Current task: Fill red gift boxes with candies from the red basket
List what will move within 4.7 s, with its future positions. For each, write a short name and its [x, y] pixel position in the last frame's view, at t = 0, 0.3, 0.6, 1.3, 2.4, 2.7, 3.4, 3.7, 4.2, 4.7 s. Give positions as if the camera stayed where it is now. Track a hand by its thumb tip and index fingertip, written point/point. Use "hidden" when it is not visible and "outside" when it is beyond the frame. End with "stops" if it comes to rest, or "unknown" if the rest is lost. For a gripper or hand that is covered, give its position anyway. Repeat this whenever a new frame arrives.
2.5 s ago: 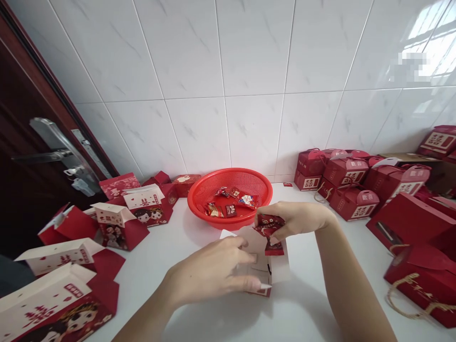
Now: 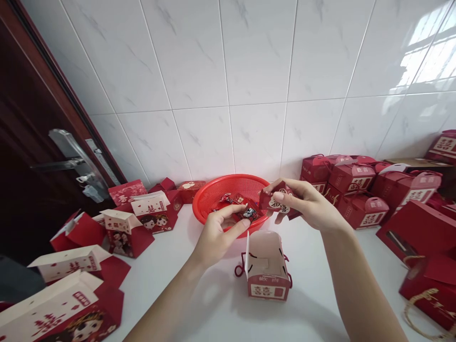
bunch of red wrapped candies: [271, 202] [268, 211] [268, 210] [266, 211] [263, 209] [263, 211] [270, 203] [272, 209] [271, 214] [302, 205]
left hand: [251, 219]/[250, 208] [254, 220]/[253, 212] [255, 219]/[254, 212] [245, 212]/[245, 206] [256, 218]/[258, 227] [255, 218]/[256, 229] [249, 217]/[253, 201] [248, 215]/[243, 197] [250, 215]/[252, 206] [262, 253]/[266, 246]
right hand: [272, 193]/[266, 197] [265, 206]/[263, 209] [263, 203]/[264, 210] [261, 214]/[260, 203] [259, 203]/[258, 193] [261, 205]/[255, 194] [273, 189]/[266, 188] [274, 197]/[267, 198] [269, 200]/[264, 202] [302, 190]/[295, 192]

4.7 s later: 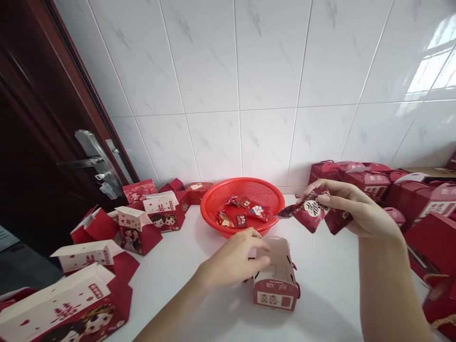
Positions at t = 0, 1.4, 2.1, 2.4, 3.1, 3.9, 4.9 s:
red gift box with cream label and cord handles: [274, 277] [270, 277] [268, 268] [280, 283] [278, 280] [280, 285] [282, 275]
bunch of red wrapped candies: [314, 210] [290, 254] [290, 253] [291, 254] [287, 251] [285, 261] [283, 253]
left hand: [270, 257]/[274, 251] [261, 277]/[278, 243] [264, 283]/[268, 222] [282, 306]/[292, 241] [273, 273]/[268, 239] [258, 264]/[272, 274] [267, 280]/[271, 264]
right hand: [314, 195]/[306, 197] [287, 249]/[281, 251] [284, 251]/[287, 256] [285, 252]/[290, 257] [283, 246]/[279, 252] [282, 257]/[285, 264] [273, 245]/[273, 243]

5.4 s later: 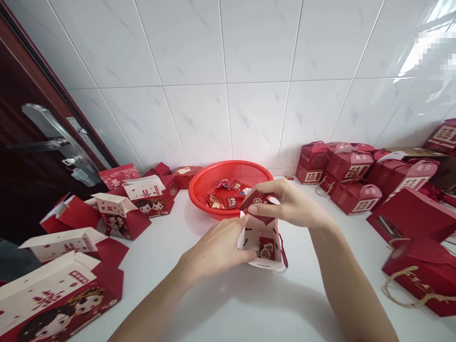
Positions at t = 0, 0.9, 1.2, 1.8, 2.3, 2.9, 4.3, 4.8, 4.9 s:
bunch of red wrapped candies: [261, 220] [260, 243] [261, 243] [261, 243] [261, 243] [264, 245] [264, 245] hidden hidden
left hand: [252, 252]/[250, 244] [252, 247]/[247, 234] [251, 247]/[247, 237] [252, 248]/[249, 236] [253, 248]/[252, 233] [253, 246]/[249, 234] [266, 240]/[275, 240] [272, 247]/[266, 252] [272, 244]/[272, 241]
right hand: [249, 210]/[247, 211] [266, 223]/[263, 227] [267, 227]/[263, 236] [259, 240]/[259, 245] [263, 240]/[260, 243] [259, 230]/[257, 232] [280, 223]/[270, 219] [277, 224]/[265, 214] [274, 225]/[264, 215]

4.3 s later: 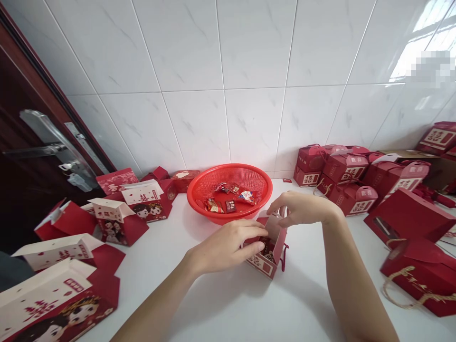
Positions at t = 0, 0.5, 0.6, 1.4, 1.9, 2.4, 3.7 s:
left hand: [265, 244]/[274, 243] [271, 251]/[265, 255] [271, 248]/[271, 244] [269, 240]/[270, 244] [270, 243]/[265, 226] [270, 243]/[260, 243] [259, 223]/[262, 208]
right hand: [279, 226]/[269, 223] [275, 227]/[264, 218] [273, 228]/[263, 218] [264, 222]/[260, 222] [269, 226]/[278, 233] [286, 212]/[283, 210] [274, 216]/[274, 214]

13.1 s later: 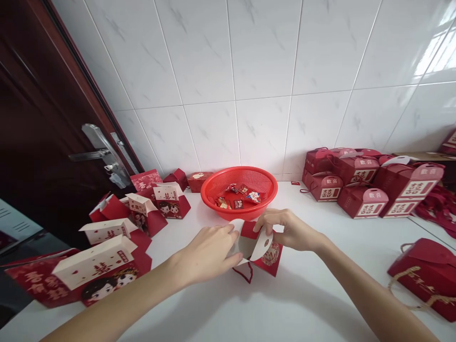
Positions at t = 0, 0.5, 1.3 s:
left hand: [240, 252]/[233, 252] [264, 263]/[259, 250] [258, 261]/[251, 213]

